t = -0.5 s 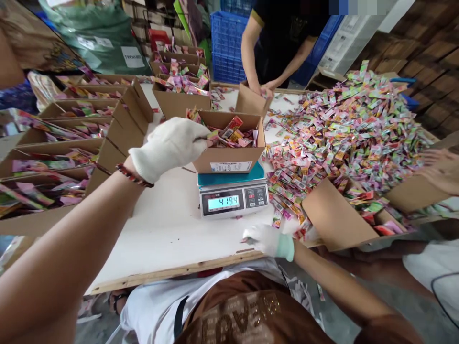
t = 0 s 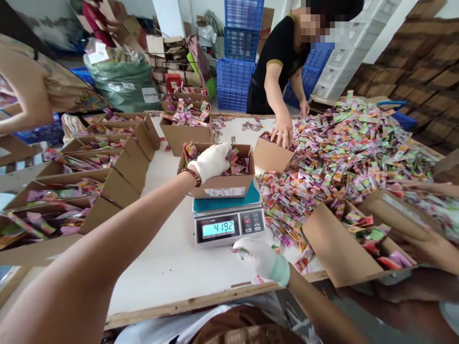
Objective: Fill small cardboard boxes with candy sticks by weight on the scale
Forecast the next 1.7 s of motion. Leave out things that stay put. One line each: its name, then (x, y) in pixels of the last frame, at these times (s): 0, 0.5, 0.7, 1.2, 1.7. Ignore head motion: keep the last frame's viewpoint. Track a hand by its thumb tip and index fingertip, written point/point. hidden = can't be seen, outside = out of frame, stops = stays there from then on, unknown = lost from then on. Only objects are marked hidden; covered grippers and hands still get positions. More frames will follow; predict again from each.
pink and green candy stick: (240, 251) (245, 247) (252, 253) (261, 247) hidden
small bunch of candy sticks: (231, 158) (294, 185) (299, 234) stops
left hand: (236, 163)/(233, 156) (281, 129)/(289, 99) (238, 142)/(239, 137) unknown
right hand: (238, 252)/(235, 255) (245, 248)/(237, 247) (255, 254)/(247, 253) (266, 248)/(265, 238) (258, 251)/(255, 240)

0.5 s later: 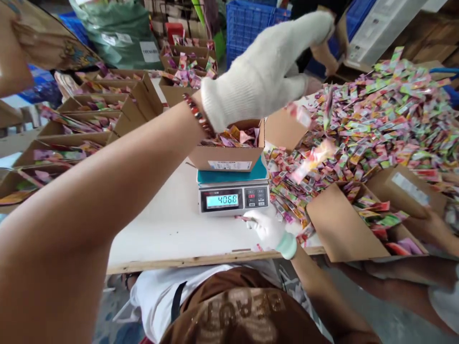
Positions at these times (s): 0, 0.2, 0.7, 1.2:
pink and green candy stick: (246, 220) (252, 225) (261, 221) hidden
small bunch of candy sticks: (310, 161) (307, 214) stops
left hand: (308, 83)/(327, 35) (247, 101)/(248, 96) unknown
right hand: (245, 221)/(238, 219) (255, 227)/(247, 225) (266, 222)/(266, 213) (258, 224)/(256, 214)

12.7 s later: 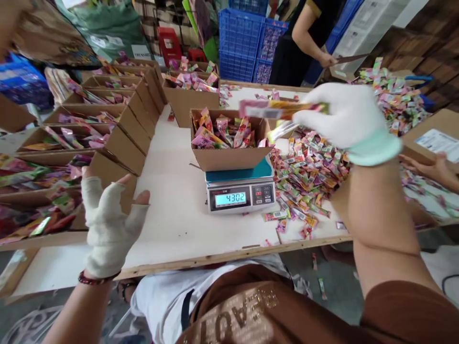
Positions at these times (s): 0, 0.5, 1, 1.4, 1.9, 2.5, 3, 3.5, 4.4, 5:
open cardboard candy box: (231, 143) (231, 143) (231, 143) (226, 141) (140, 143) (160, 140) stops
plain cardboard candy box: (398, 208) (398, 208) (398, 208) (398, 208) (370, 177) (343, 148) (239, 142) stops
handful of candy sticks: hidden hidden hidden hidden hidden hidden hidden hidden (227, 125) (377, 92)
right hand: (295, 115)/(296, 110) (340, 161)/(343, 147) (283, 206)/(287, 211) (276, 154)/(274, 157) unknown

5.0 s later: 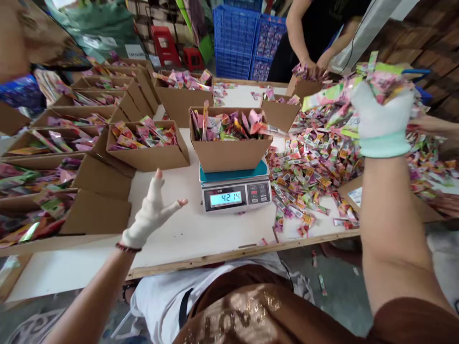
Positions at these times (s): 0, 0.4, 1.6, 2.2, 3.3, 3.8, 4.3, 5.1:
plain cardboard candy box: (231, 140) (231, 140) (231, 140) (231, 140) hidden hidden (143, 142) (144, 138)
cardboard candy box with shipping label: (355, 198) (355, 198) (355, 198) (355, 198) (355, 198) (348, 171) (342, 147) (228, 142)
left hand: (185, 201)/(158, 172) (185, 233)/(172, 219) (181, 232)/(175, 226) (185, 119)/(173, 110) unknown
right hand: (353, 85)/(345, 86) (283, 110)/(292, 82) (296, 96)/(293, 98) (352, 166)/(368, 157) (257, 123)/(253, 106) unknown

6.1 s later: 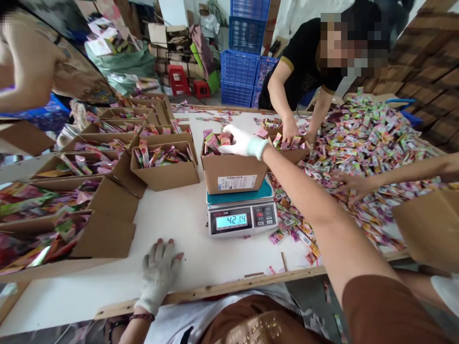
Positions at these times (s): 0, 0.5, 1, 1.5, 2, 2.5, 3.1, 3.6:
cardboard candy box with shipping label: (234, 166) (234, 166) (234, 166) (234, 166) (234, 166) (234, 166) (234, 166) (205, 173)
red and pink candy sticks: (224, 140) (302, 115) hidden hidden hidden hidden hidden hidden
pink and yellow candy sticks: hidden hidden (253, 143) (252, 146) (321, 162) (320, 158) hidden hidden
left hand: (177, 252)/(172, 242) (179, 252)/(173, 242) (177, 219)/(169, 206) (222, 172)/(219, 156) (226, 152)/(220, 138) (241, 147)/(235, 137) (241, 129)/(238, 122) (203, 179)/(207, 178)
right hand: (226, 147)/(225, 136) (307, 107)/(311, 100) (255, 138)/(249, 129) (253, 150)/(258, 145) (335, 152)/(336, 157) (335, 146)/(330, 154) (255, 119)/(256, 118) (288, 155)/(289, 153)

